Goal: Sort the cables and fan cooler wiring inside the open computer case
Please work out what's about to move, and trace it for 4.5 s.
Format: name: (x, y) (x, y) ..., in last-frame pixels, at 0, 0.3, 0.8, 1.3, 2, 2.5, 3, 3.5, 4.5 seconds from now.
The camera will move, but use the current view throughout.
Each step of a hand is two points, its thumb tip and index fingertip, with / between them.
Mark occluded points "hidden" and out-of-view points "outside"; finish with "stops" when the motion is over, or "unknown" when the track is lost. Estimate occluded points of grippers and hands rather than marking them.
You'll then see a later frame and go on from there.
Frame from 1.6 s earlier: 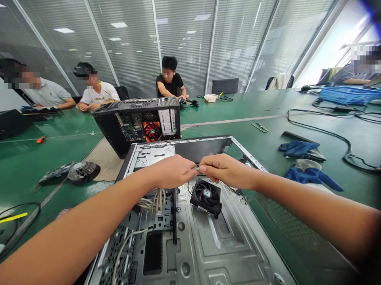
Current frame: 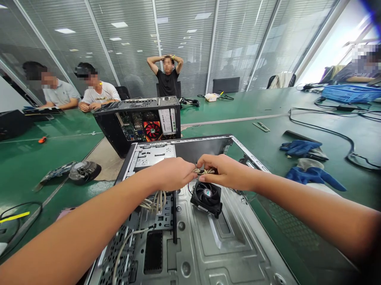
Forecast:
right hand: (201, 179)/(200, 172) (200, 174)/(209, 180) (201, 177)/(207, 181) (201, 180)/(205, 177) (201, 175)/(206, 175) (201, 180)/(202, 175) (199, 174)/(209, 178) stops

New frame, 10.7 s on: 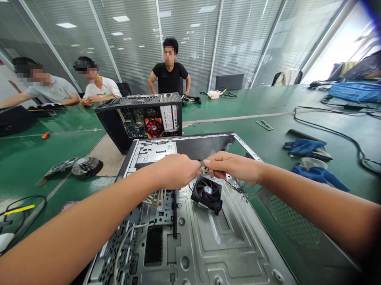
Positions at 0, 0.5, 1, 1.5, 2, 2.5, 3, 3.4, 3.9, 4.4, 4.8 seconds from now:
left hand: (199, 172)/(190, 174) (200, 172)/(192, 171) (199, 173)/(192, 171) (201, 176)/(187, 185) (201, 177)/(187, 181) (201, 174)/(189, 175) (198, 173)/(189, 178) (197, 173)/(189, 179) (198, 172)/(189, 177) stops
right hand: (201, 165)/(213, 177) (199, 167)/(211, 177) (202, 163)/(213, 176) (201, 167)/(207, 167) (204, 166)/(206, 168) (202, 169)/(204, 167) (201, 171)/(206, 171) (201, 171)/(206, 171) (201, 167)/(201, 167) (202, 165)/(204, 166) (205, 166)/(202, 164)

